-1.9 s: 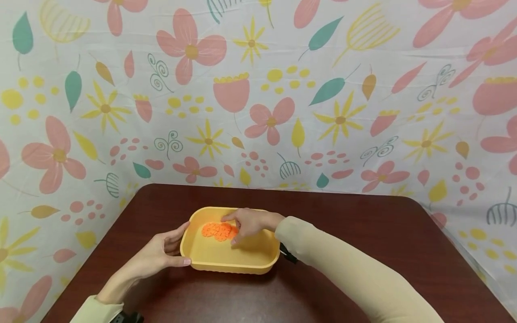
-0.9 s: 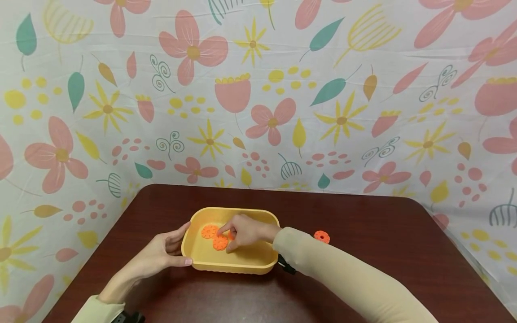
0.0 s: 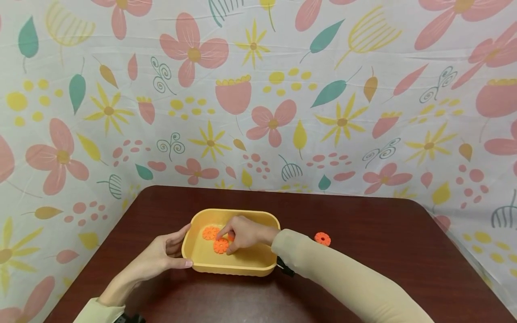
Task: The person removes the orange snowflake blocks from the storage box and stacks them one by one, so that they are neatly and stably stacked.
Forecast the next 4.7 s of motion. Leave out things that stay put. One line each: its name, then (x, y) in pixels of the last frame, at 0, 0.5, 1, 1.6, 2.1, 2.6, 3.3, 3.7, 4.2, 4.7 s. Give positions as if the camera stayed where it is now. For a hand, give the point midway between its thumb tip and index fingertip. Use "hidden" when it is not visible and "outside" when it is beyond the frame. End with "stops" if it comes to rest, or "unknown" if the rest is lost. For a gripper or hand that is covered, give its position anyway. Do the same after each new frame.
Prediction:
orange snowflake block: (221, 246) (221, 246) (215, 253) (214, 253) (215, 251) (219, 244) (236, 234) (249, 231) (269, 229) (299, 230)
right hand: (230, 248) (230, 248) (230, 247) (223, 254) (224, 253) (228, 245) (244, 237) (257, 233) (278, 231) (307, 232)

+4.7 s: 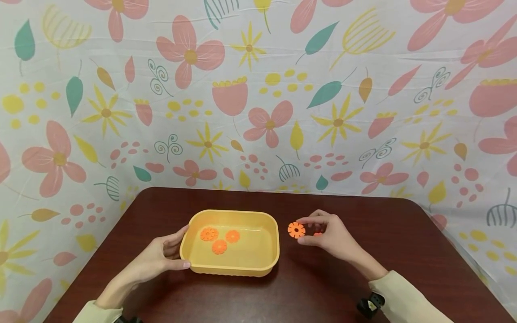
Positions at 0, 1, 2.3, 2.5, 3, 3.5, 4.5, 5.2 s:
orange snowflake block: (296, 230) (324, 238) stops
right hand: (304, 231) (334, 237) (329, 239) (329, 239) (330, 239) (330, 239) (305, 236) (250, 246)

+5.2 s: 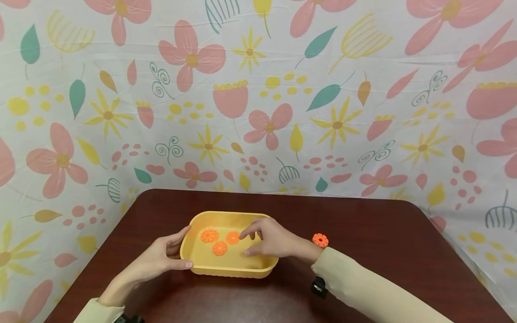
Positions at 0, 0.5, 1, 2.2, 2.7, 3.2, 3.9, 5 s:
right hand: (250, 248) (238, 251) (231, 251) (232, 253) (232, 254) (229, 252) (229, 251) (233, 246)

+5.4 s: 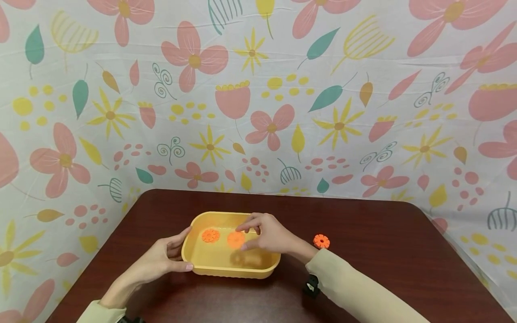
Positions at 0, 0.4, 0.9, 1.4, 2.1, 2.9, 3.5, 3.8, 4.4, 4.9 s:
orange snowflake block: (237, 240) (249, 238) (268, 234) (290, 229) (318, 232) (324, 240) stops
right hand: (245, 241) (259, 238) (277, 234) (300, 230) (328, 234) (335, 240) stops

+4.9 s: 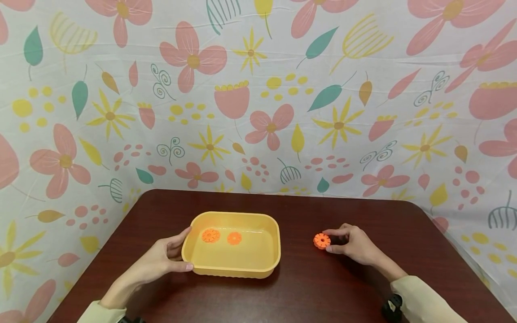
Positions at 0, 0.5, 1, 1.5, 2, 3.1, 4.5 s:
orange snowflake block: (234, 238) (234, 238) (234, 238) (234, 238) (234, 238) (234, 238) (233, 249)
right hand: (332, 241) (333, 238) (319, 233) (289, 234) (260, 239) (243, 241) (242, 250)

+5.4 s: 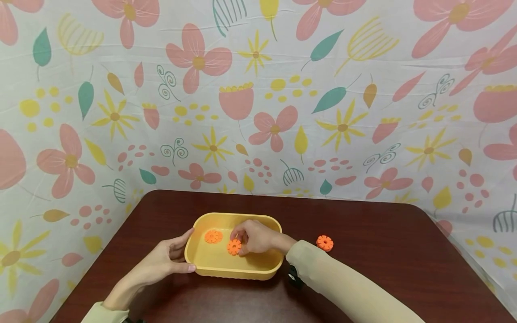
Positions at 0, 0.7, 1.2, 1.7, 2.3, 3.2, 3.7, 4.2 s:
orange snowflake block: (235, 247) (235, 249) (235, 250) (237, 243) (250, 238) (276, 236) (291, 235) (308, 234)
right hand: (244, 248) (244, 251) (244, 251) (247, 245) (259, 239) (286, 237) (301, 237) (318, 236)

